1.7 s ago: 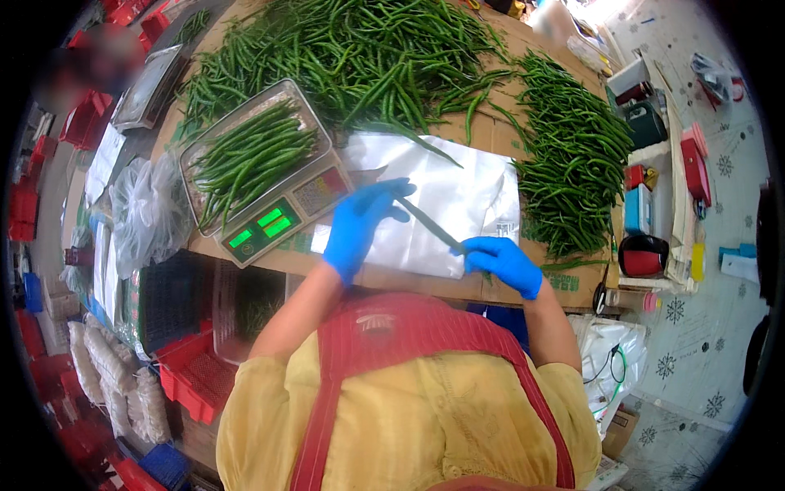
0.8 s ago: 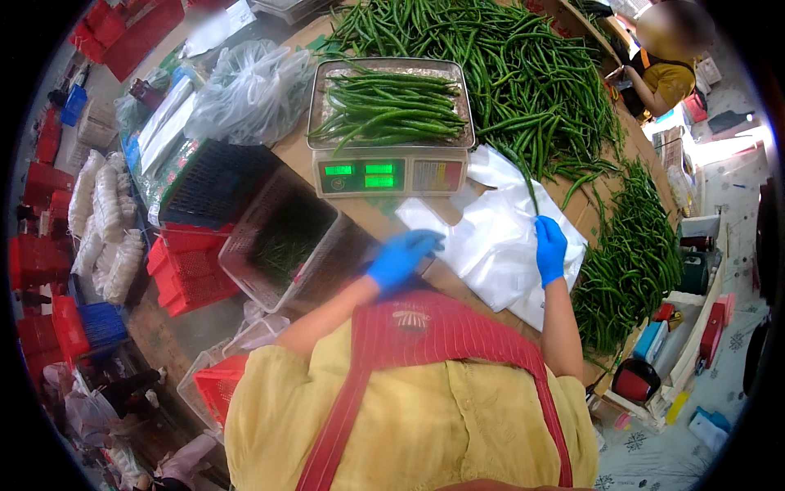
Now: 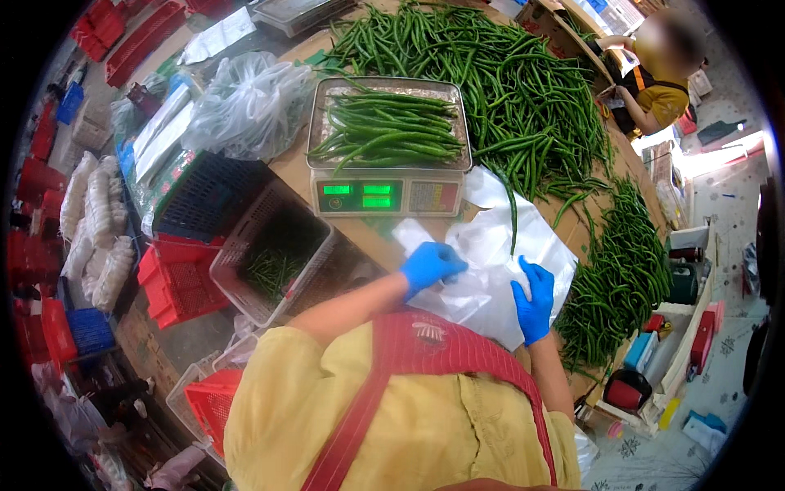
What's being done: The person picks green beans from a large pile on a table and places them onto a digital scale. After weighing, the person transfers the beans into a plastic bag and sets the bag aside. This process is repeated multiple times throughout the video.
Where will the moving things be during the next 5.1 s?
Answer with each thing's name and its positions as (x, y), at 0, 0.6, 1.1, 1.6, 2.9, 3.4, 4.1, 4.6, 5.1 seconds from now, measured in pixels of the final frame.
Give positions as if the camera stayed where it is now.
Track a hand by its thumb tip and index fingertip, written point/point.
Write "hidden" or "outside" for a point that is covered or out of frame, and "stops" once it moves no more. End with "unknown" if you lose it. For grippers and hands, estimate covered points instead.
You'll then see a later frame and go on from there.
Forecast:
translucent plastic bag: (488, 276) (492, 268) (528, 273) (453, 275) stops
left hand: (467, 263)/(461, 266) (437, 253)/(430, 216) (513, 257)/(515, 256) (423, 242)/(413, 233) (418, 89)/(426, 78) (428, 133)/(434, 123) (429, 216)/(437, 211) (463, 223)/(493, 191) (421, 121)/(444, 117)
right hand: (519, 281)/(520, 264) (586, 296)/(577, 289) (575, 271)/(578, 253) (481, 203)/(476, 201) (499, 118)/(498, 105) (441, 136)/(447, 139) (461, 229)/(451, 232) (568, 260)/(587, 245) (502, 261)/(502, 250)

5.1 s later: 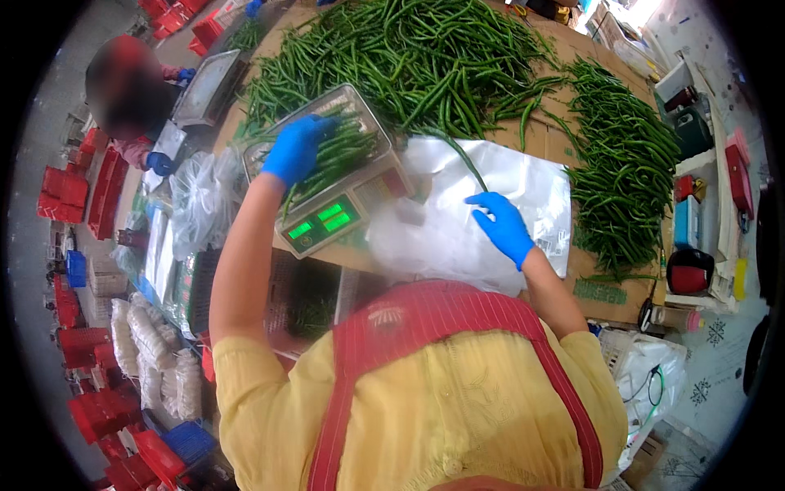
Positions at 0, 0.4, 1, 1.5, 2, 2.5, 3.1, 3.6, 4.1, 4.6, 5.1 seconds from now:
translucent plastic bag: (435, 252) (410, 247) (405, 255) (418, 242) (399, 224) (398, 218) (402, 219) (410, 216) (394, 219) (397, 219) (383, 222)
bunch of green beans: (329, 145) (329, 145) (329, 145) (306, 148) (306, 155) (306, 141) (307, 134) (310, 133) (331, 76) (318, 97) (332, 117)
left hand: (325, 137)/(342, 121) (393, 238)/(372, 218) (353, 262)/(346, 252) (370, 241)/(373, 234) (361, 231)/(368, 225) (362, 231)/(370, 224) (371, 235)/(372, 226) (376, 237)/(376, 230) (361, 235)/(369, 230) (358, 232)/(370, 230) (352, 228)/(368, 224)
right hand: (478, 213)/(472, 203) (442, 265)/(434, 254) (470, 266)/(461, 253) (315, 135)/(306, 100) (344, 169)/(299, 135) (335, 141)/(307, 115) (336, 138)/(323, 108) (340, 136)/(326, 106) (345, 103)/(340, 94) (338, 121)/(332, 113) (348, 153)/(326, 139)

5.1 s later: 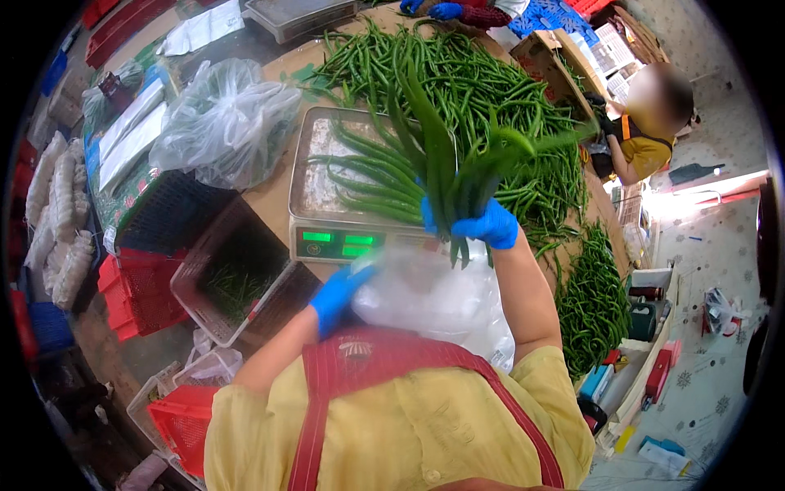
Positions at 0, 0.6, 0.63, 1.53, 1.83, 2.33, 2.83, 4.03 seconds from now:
translucent plastic bag: (423, 295) (439, 315) (438, 316) (411, 332) (428, 336) (407, 327) (407, 327) (421, 319)
bunch of green beans: (456, 178) (474, 233) (472, 238) (422, 323) (433, 321) stops
single green bean: hidden hidden hidden hidden hidden (352, 195) (411, 254) hidden
left hand: (372, 270)/(379, 268) (377, 275)/(385, 276) (377, 276)/(386, 277) (355, 296)/(352, 277) (378, 310)/(377, 281) (310, 223)/(309, 204) (366, 255)/(368, 224) (372, 298)/(357, 269)
right hand: (452, 228)/(425, 185) (451, 265)/(453, 221) (453, 270)/(455, 226) (446, 346)/(445, 318) (404, 218)/(400, 208) (371, 201)/(368, 188) (435, 273)/(428, 252) (406, 155)/(408, 143)

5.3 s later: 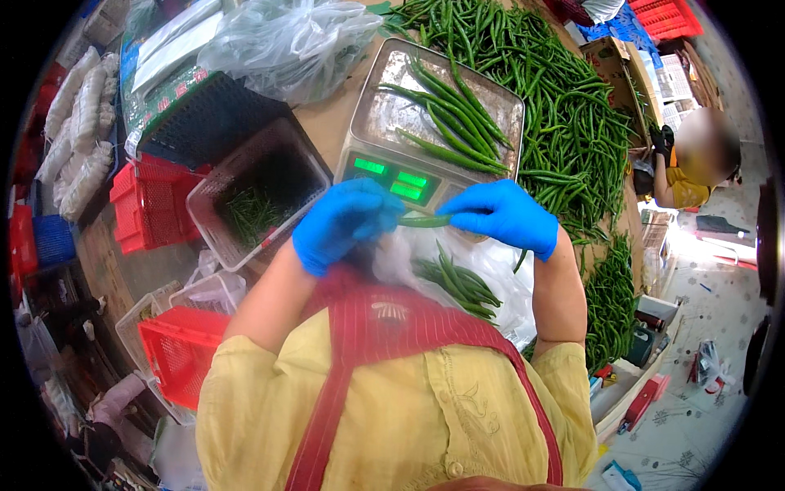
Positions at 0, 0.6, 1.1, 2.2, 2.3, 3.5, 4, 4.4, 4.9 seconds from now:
translucent plastic bag: (448, 270) (448, 270) (448, 270) (448, 270) (448, 270) (452, 265) (453, 268) (459, 277) (475, 290)
bunch of green beans: (456, 117) (456, 117) (456, 117) (456, 117) (456, 117) (428, 123) (426, 116) (547, 132) (524, 237)
light green bean: (423, 221) (422, 232) (418, 232) (419, 206) (417, 206) hidden hidden hidden hidden
left hand: (371, 197)/(388, 200) (379, 209)/(392, 197) (378, 212)/(384, 192) (375, 215)/(377, 197) (370, 212)/(374, 197) (406, 247)/(404, 221) (404, 250)/(402, 226) (403, 247)/(401, 232) (420, 239)/(421, 231)
right hand: (457, 222)/(446, 210) (460, 233)/(451, 227) (455, 236)/(445, 230) (453, 221)/(446, 206) (450, 220)/(444, 205) (451, 160)/(451, 100) (450, 150)/(445, 94) (531, 152)/(519, 116) (496, 279)/(500, 232)

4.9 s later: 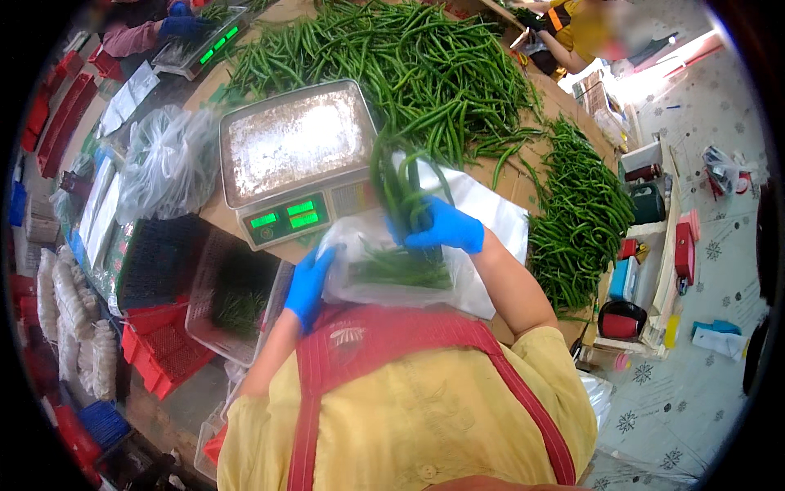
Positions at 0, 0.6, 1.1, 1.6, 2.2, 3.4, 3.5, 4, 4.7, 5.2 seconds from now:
translucent plastic bag: (392, 264) (406, 268) (298, 140) (295, 149) (443, 280) (438, 285) (420, 270) (414, 268) (174, 139) (164, 145)
bunch of green beans: (402, 270) (408, 274) (298, 149) (298, 156) (454, 284) hidden hidden (433, 272) hidden hidden
bunch of green beans: (402, 190) (422, 269) (304, 139) (299, 151) (472, 289) hidden hidden (444, 270) hidden hidden
long curved green bean: (439, 179) (439, 179) (439, 179) (439, 179) (439, 179) (439, 179) (439, 179) (444, 193) (481, 155) hidden
translucent plastic bag: hidden hidden (492, 238) (492, 238) (492, 238) (492, 238) (492, 238) (492, 238) (492, 238) (451, 237)
left hand: (331, 251)/(337, 243) (289, 255)/(298, 240) (186, 159)/(182, 145) (209, 157)/(193, 145) (381, 229)/(375, 206) (424, 246)/(431, 245) (385, 222)/(389, 223) (395, 244)/(385, 237) (155, 141)/(145, 129) (272, 161)/(270, 141)
right hand: (405, 243)/(387, 200) (457, 289)/(458, 233) (370, 164)/(348, 113) (415, 134)/(412, 105) (535, 231)/(503, 216) (468, 258)/(457, 256) (455, 282)/(451, 280) (452, 191)/(447, 184) (488, 155)/(484, 154) (478, 245)/(480, 244)

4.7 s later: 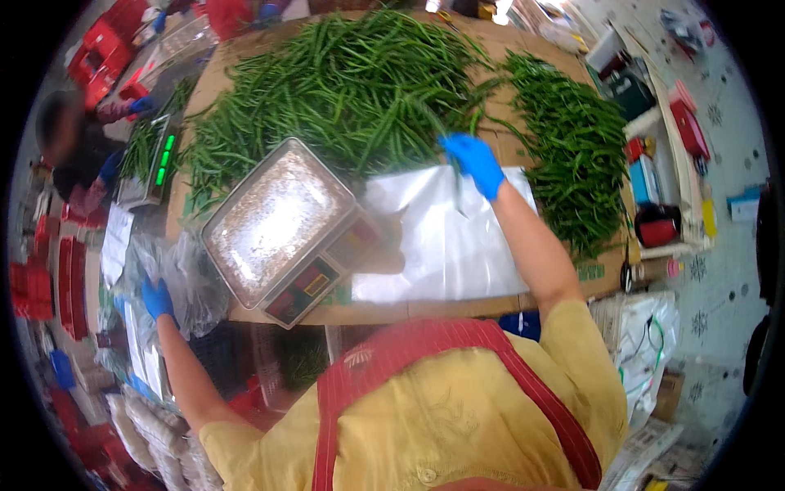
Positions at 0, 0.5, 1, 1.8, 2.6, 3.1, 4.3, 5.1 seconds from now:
translucent plastic bag: (172, 268) (165, 292) (165, 292) hidden hidden hidden hidden hidden
translucent plastic bag: (444, 236) (456, 232) (503, 228) (491, 237) (471, 277) (470, 281) (480, 278) (450, 270)
left hand: (157, 277)/(143, 272) (259, 255)/(247, 239) (452, 224)/(449, 220) (437, 241)/(419, 194) (407, 246)/(415, 244) (411, 266)/(416, 255) (427, 273)/(429, 262) (409, 264)/(386, 241)
right hand: (449, 141)/(445, 140) (485, 224)/(487, 221) (548, 204)/(547, 193) (525, 265)/(514, 254) (600, 251)/(598, 245) (613, 246)/(613, 237) (588, 238)/(594, 218) (582, 243)/(574, 219)

